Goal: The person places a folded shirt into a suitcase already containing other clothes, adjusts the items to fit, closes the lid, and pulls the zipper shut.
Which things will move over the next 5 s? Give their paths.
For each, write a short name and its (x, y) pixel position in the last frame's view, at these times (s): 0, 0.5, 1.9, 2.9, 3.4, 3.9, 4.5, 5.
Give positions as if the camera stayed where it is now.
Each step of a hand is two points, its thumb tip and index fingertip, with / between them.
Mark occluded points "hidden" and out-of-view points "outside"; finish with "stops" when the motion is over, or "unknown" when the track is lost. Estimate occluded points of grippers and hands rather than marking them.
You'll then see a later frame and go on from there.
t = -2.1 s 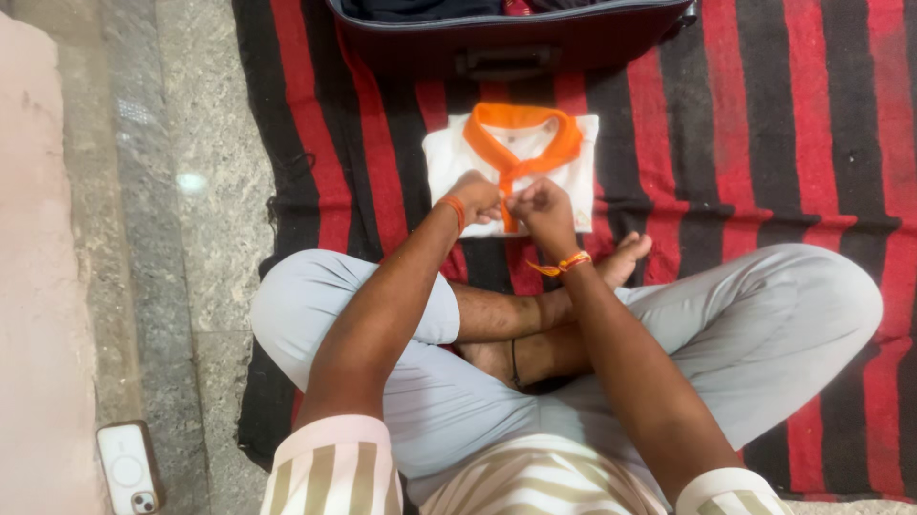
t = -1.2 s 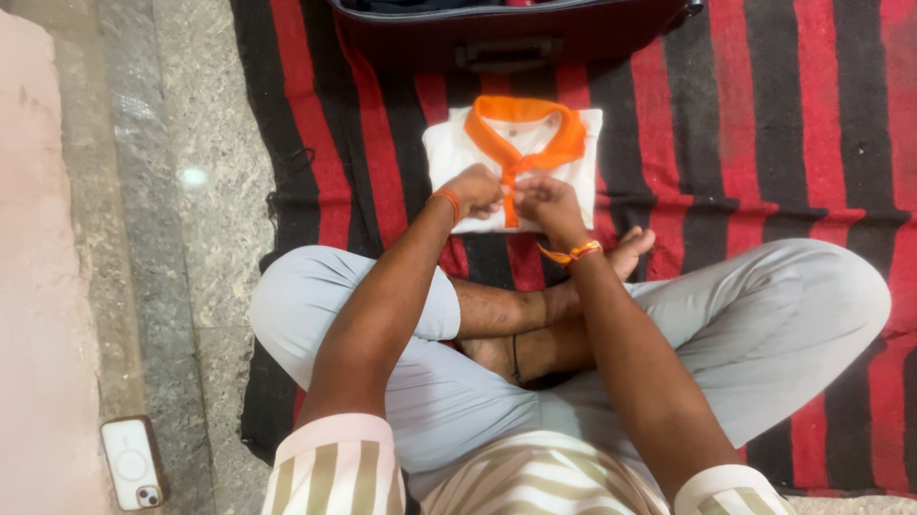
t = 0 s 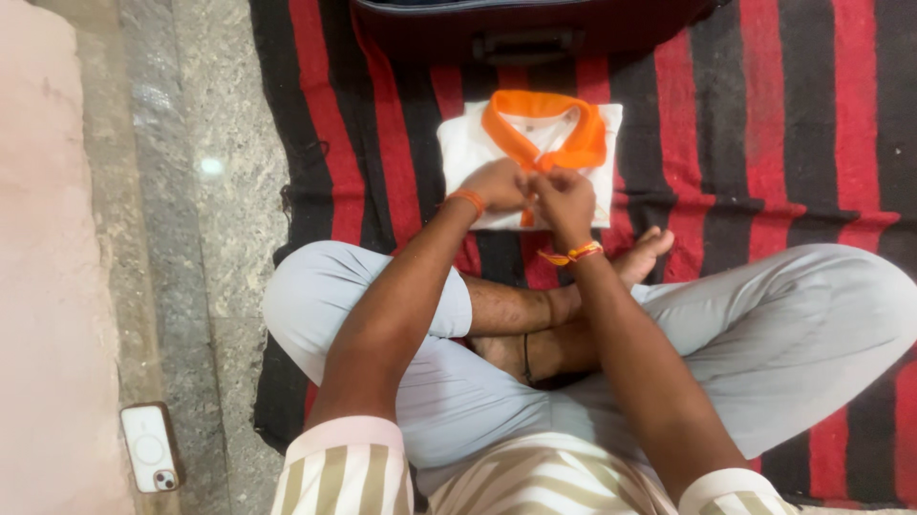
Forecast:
folded white polo shirt with orange collar: (532, 163) (528, 158) (526, 161) (552, 184) (550, 192) (653, 135) outside outside
left hand: (527, 201)/(520, 201) (522, 153)/(537, 123) (518, 128)/(516, 111) (508, 192)/(491, 178) (502, 190)/(489, 176) (552, 149)/(554, 115) outside outside
right hand: (536, 176)/(538, 180) (546, 173)/(543, 168) (519, 172)/(546, 151) (621, 174)/(620, 176) (593, 202)/(597, 183) (767, 161)/(768, 112) outside outside

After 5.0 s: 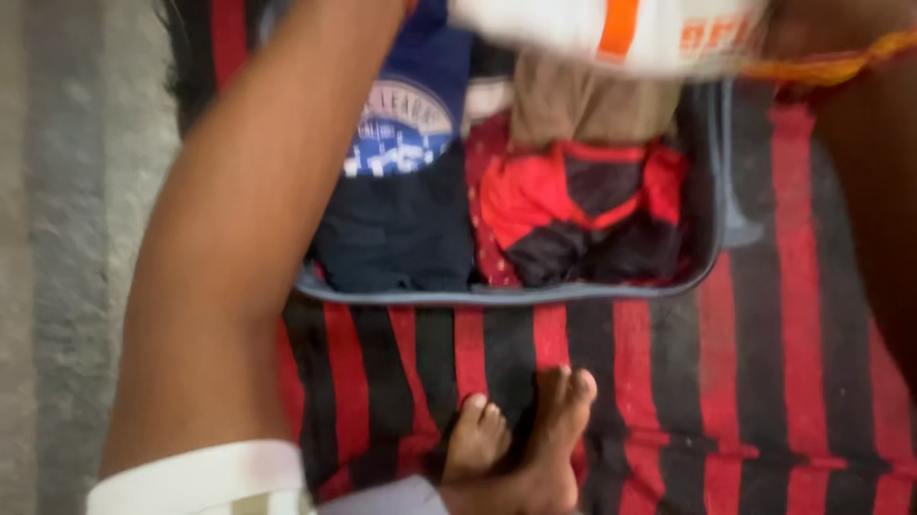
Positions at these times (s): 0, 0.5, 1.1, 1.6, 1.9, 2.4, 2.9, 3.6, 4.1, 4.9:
folded white polo shirt with orange collar: (609, 17) (581, 177) (559, 198) (571, 210) (560, 219) (552, 205) (556, 224) stops
left hand: (516, 90)/(519, 61) (504, 178)/(501, 145) (494, 195)/(470, 171) (560, 234)/(552, 165) (538, 280)/(530, 197) (524, 263)/(510, 179) (430, 246)/(393, 162) (425, 264)/(389, 185) (445, 324)/(406, 264) (452, 327)/(396, 264)
right hand: (667, 45)/(657, 16) (651, 156)/(641, 123) (635, 185)/(663, 141) (560, 244)/(564, 169) (547, 269)/(575, 184) (539, 251)/(565, 172) (558, 274)/(573, 204) (535, 288)/(547, 215) (417, 272)/(397, 203) (368, 146)/(397, 86)

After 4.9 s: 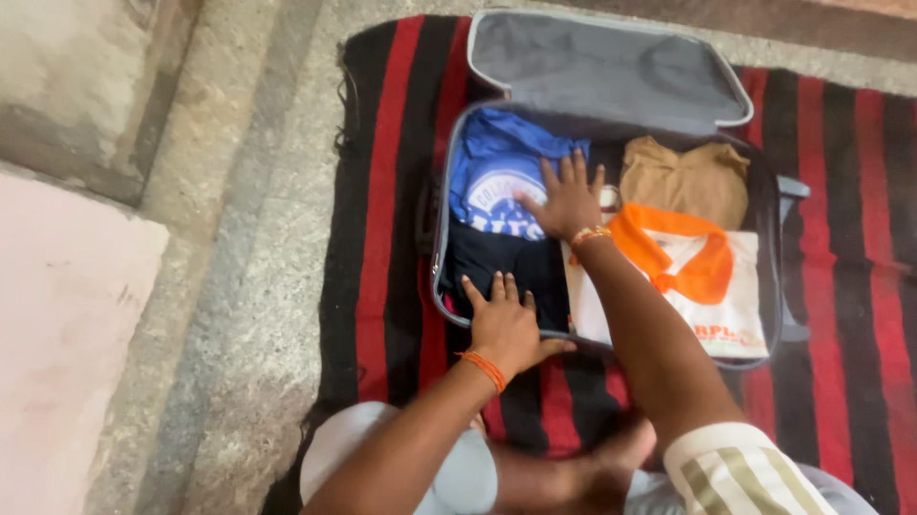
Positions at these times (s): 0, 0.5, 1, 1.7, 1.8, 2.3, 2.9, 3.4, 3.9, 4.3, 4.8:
left hand: (573, 349)/(523, 289) (573, 347)/(526, 289) (571, 348)/(524, 288) (575, 350)/(527, 280) (575, 347)/(529, 283) (582, 348)/(528, 296) (583, 348)/(544, 261) (582, 348)/(544, 269) stops
right hand: (516, 193)/(545, 153) (463, 172)/(471, 129) (462, 191)/(480, 156) (451, 244)/(457, 190) (453, 273)/(456, 210) (523, 283)/(517, 230) (618, 262)/(644, 215) (658, 223)/(690, 177) (653, 208)/(695, 169) (651, 298)/(682, 237) (644, 310)/(684, 253)

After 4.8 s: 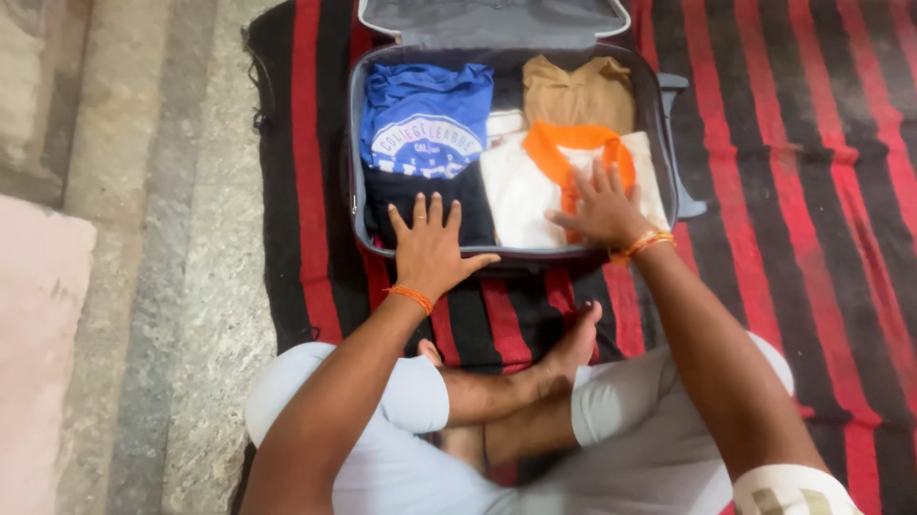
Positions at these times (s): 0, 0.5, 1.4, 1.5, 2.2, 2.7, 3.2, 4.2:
left hand: (494, 259)/(450, 200) (500, 259)/(458, 210) (512, 271)/(504, 233) (511, 278)/(502, 231) (494, 257)/(493, 251) (498, 275)/(489, 270) (499, 287)/(487, 275) (519, 267)/(516, 201)
right hand: (547, 220)/(575, 164) (563, 249)/(594, 243) (588, 317)/(590, 271) (592, 321)/(578, 253) (597, 268)/(587, 211) (567, 269)/(545, 206) (545, 277)/(535, 214) (549, 261)/(538, 209)

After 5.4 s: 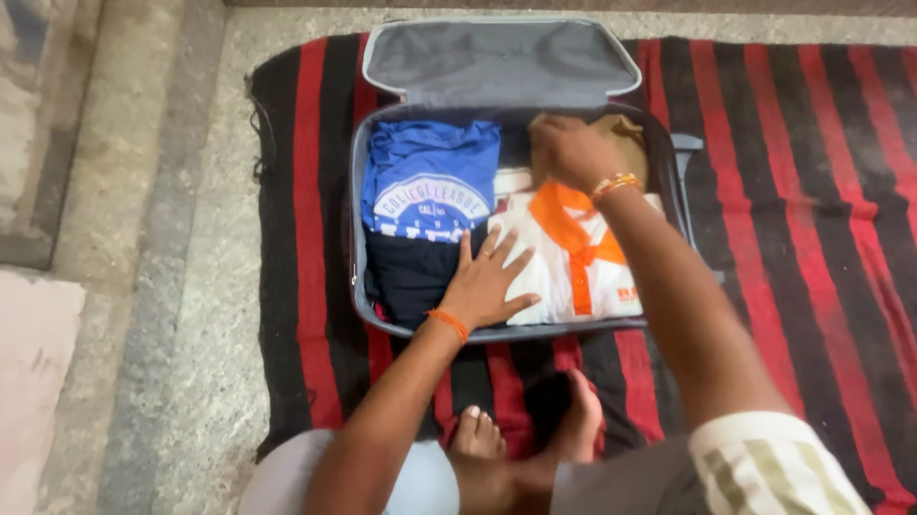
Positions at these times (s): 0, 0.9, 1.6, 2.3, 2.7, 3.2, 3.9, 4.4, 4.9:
left hand: (537, 298)/(530, 249) (536, 304)/(530, 254) (536, 305)/(531, 254) (536, 304)/(530, 253) (532, 307)/(527, 255) (531, 271)/(512, 219) (457, 157)/(423, 130) (486, 158)/(488, 146) (490, 176)/(480, 143)
right hand: (548, 147)/(536, 128) (590, 153)/(596, 140) (579, 162)/(606, 134) (531, 170)/(537, 151) (527, 181)/(536, 141) (523, 243)/(520, 202) stops

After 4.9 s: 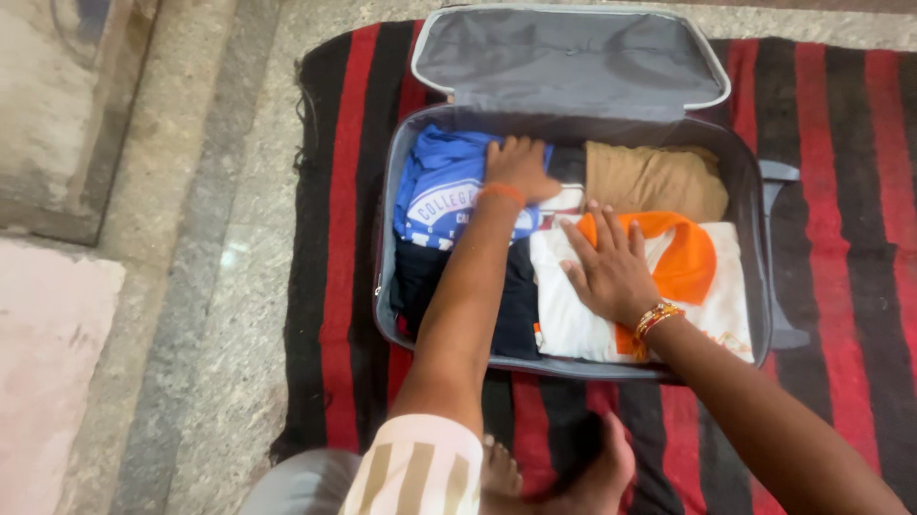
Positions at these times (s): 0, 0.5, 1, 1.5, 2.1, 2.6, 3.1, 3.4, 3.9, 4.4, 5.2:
left hand: (544, 184)/(537, 148) (484, 199)/(450, 136) (498, 226)/(440, 178) (490, 243)/(414, 193) (487, 301)/(436, 240) (490, 315)/(430, 232) (499, 323)/(475, 217) (503, 335)/(495, 233) (499, 343)/(494, 238) (521, 289)/(506, 235) (589, 345)/(598, 260)
right hand: (566, 264)/(567, 221) (569, 259)/(569, 214) (570, 258)/(569, 213) (570, 258)/(570, 214) (571, 259)/(571, 215) (573, 258)/(573, 215) (562, 322)/(560, 234) (562, 339)/(547, 255) (547, 341)/(543, 261) (646, 340)/(638, 250) (653, 342)/(626, 258)

